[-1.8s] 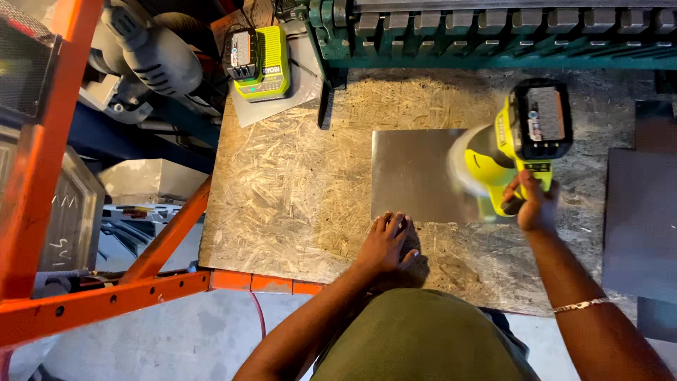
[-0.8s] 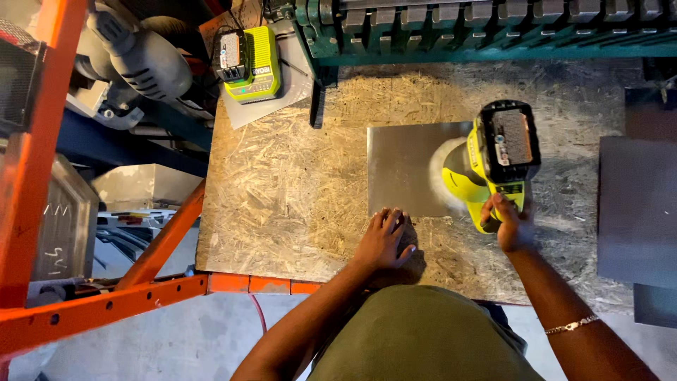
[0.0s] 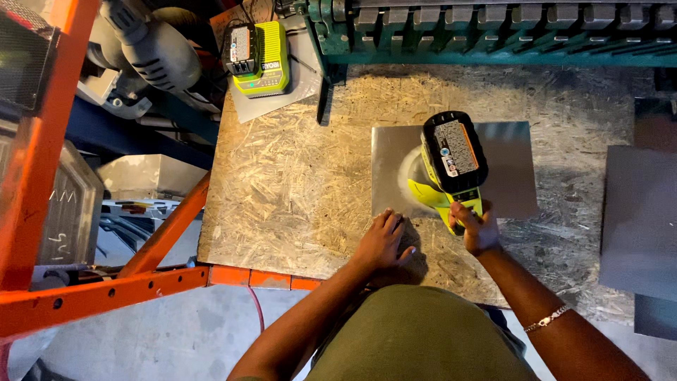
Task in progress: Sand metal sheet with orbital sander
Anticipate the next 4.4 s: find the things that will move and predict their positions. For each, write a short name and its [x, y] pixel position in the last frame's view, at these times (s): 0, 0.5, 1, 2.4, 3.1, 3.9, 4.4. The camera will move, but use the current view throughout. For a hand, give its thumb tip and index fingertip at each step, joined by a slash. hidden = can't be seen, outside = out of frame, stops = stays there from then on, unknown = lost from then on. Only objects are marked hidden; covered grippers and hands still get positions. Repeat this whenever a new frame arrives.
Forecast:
yellow-green cordless orbital sander: [445, 169] [427, 171] [424, 162] [526, 183] [456, 159] [397, 142] [397, 132]
rectangular shiny metal sheet: [453, 171] [453, 171] [453, 171] [445, 167] [448, 166] [452, 156] [451, 159]
left hand: [412, 251]/[403, 221] [410, 250]/[405, 220] [409, 249]/[405, 219] [401, 233]/[396, 213] [403, 237]/[401, 215] [410, 169]/[407, 168] [398, 165]/[398, 157]
right hand: [446, 202]/[452, 209] [436, 197]/[439, 214] [428, 188]/[437, 202] [530, 218]/[520, 231] [458, 186]/[461, 196] [378, 197]/[384, 177] [470, 167]/[496, 146]

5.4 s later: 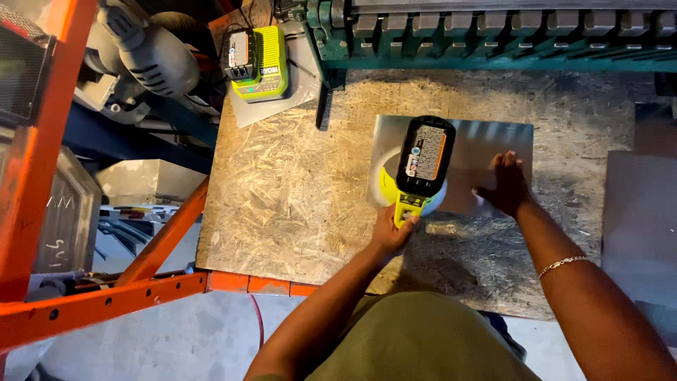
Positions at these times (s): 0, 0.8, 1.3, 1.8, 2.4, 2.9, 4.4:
yellow-green cordless orbital sander: [417, 169] [389, 174] [431, 169] [393, 162] [394, 165] [404, 164] [398, 159]
left hand: [417, 218]/[416, 219] [398, 221]/[394, 227] [432, 217]/[430, 217] [400, 206]/[396, 214] [390, 207]/[392, 222] [404, 207]/[402, 222] [400, 202]/[397, 215]

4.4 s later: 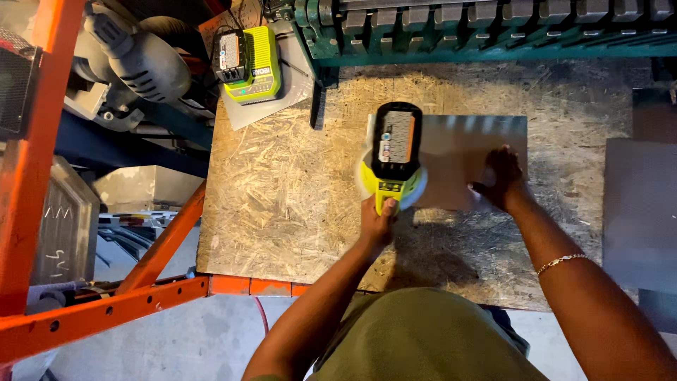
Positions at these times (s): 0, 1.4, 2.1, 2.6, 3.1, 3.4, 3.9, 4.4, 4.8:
yellow-green cordless orbital sander: [394, 157] [397, 138] [400, 174] [425, 144] [388, 157] [395, 177] [433, 160] [383, 154] [385, 169]
left hand: [396, 200]/[395, 213] [400, 179]/[400, 194] [399, 219]/[396, 228] [428, 188]/[425, 199] [390, 200]/[391, 211] [394, 223]/[393, 233] [432, 203]/[427, 213] [388, 196]/[389, 209] [385, 211]/[386, 223]
right hand: [469, 184]/[488, 149] [469, 188]/[488, 150] [473, 188]/[491, 148] [471, 195]/[486, 152] stops

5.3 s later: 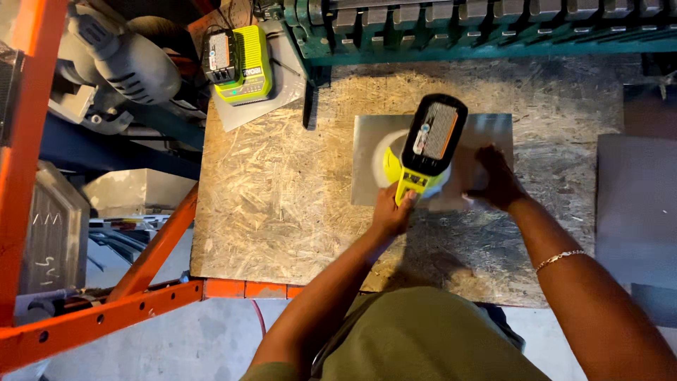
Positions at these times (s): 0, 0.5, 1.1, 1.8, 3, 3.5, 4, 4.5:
yellow-green cordless orbital sander: [422, 150] [384, 118] [408, 176] [396, 118] [365, 143] [366, 178] [398, 138] [384, 124]
left hand: [419, 192]/[414, 201] [384, 157]/[388, 173] [405, 219]/[401, 227] [396, 157]/[398, 171] [364, 181]/[371, 195] [367, 221]/[370, 234] [396, 179]/[395, 191] [380, 164]/[385, 178]

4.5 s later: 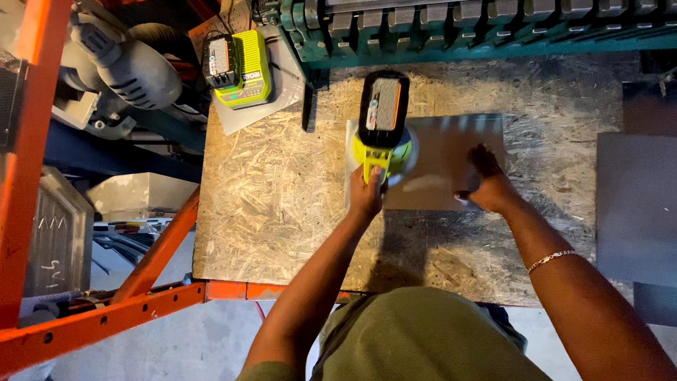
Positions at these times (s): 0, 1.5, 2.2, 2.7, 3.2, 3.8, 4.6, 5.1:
yellow-green cordless orbital sander: [382, 127] [358, 162] [399, 170] [436, 154] [402, 159] [452, 174] [484, 164] [413, 161]
left hand: [378, 166]/[383, 180] [360, 203]/[366, 215] [398, 214]/[397, 223] [444, 202]/[432, 188] [353, 209]/[355, 181] [370, 205]/[357, 182] stops
right hand: [458, 198]/[470, 151] [457, 197]/[467, 152] [471, 188]/[476, 147] [437, 180]/[442, 173] [411, 183]/[413, 198] [466, 206]/[474, 210] [495, 187]/[489, 199] [427, 184]/[438, 189]

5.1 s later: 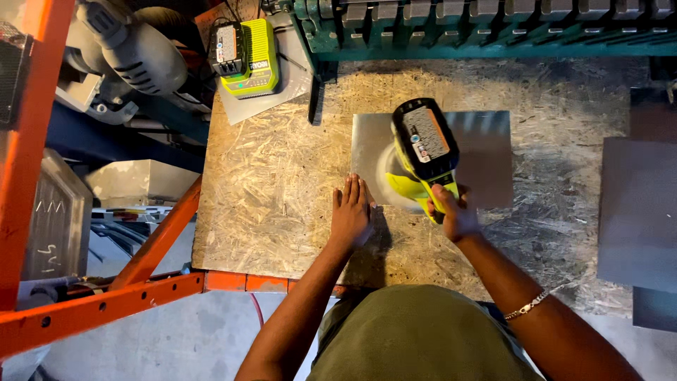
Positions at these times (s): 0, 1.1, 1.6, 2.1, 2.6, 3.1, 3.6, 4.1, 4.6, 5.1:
yellow-green cordless orbital sander: [420, 159] [530, 156] [506, 194] [507, 150] [524, 121] [448, 117] [375, 117] [382, 120] [496, 119] [521, 124]
rectangular shiny metal sheet: [432, 159] [432, 159] [421, 170] [423, 164] [425, 166] [425, 168] [427, 171] stops
left hand: [375, 205]/[362, 180] [396, 195]/[373, 166] [388, 218]/[368, 186] [387, 211]/[367, 175] [381, 205]/[367, 171] [379, 209]/[369, 175] [383, 217]/[371, 182] [383, 215]/[370, 182] stops
right hand: [433, 183]/[443, 188] [540, 181]/[522, 196] [518, 223]/[497, 241] [516, 172]/[505, 188] [536, 142]/[539, 150] [458, 127]/[461, 143] [382, 136]/[386, 151] [392, 141]/[398, 153] [510, 135]/[521, 146] [535, 145]/[541, 154]

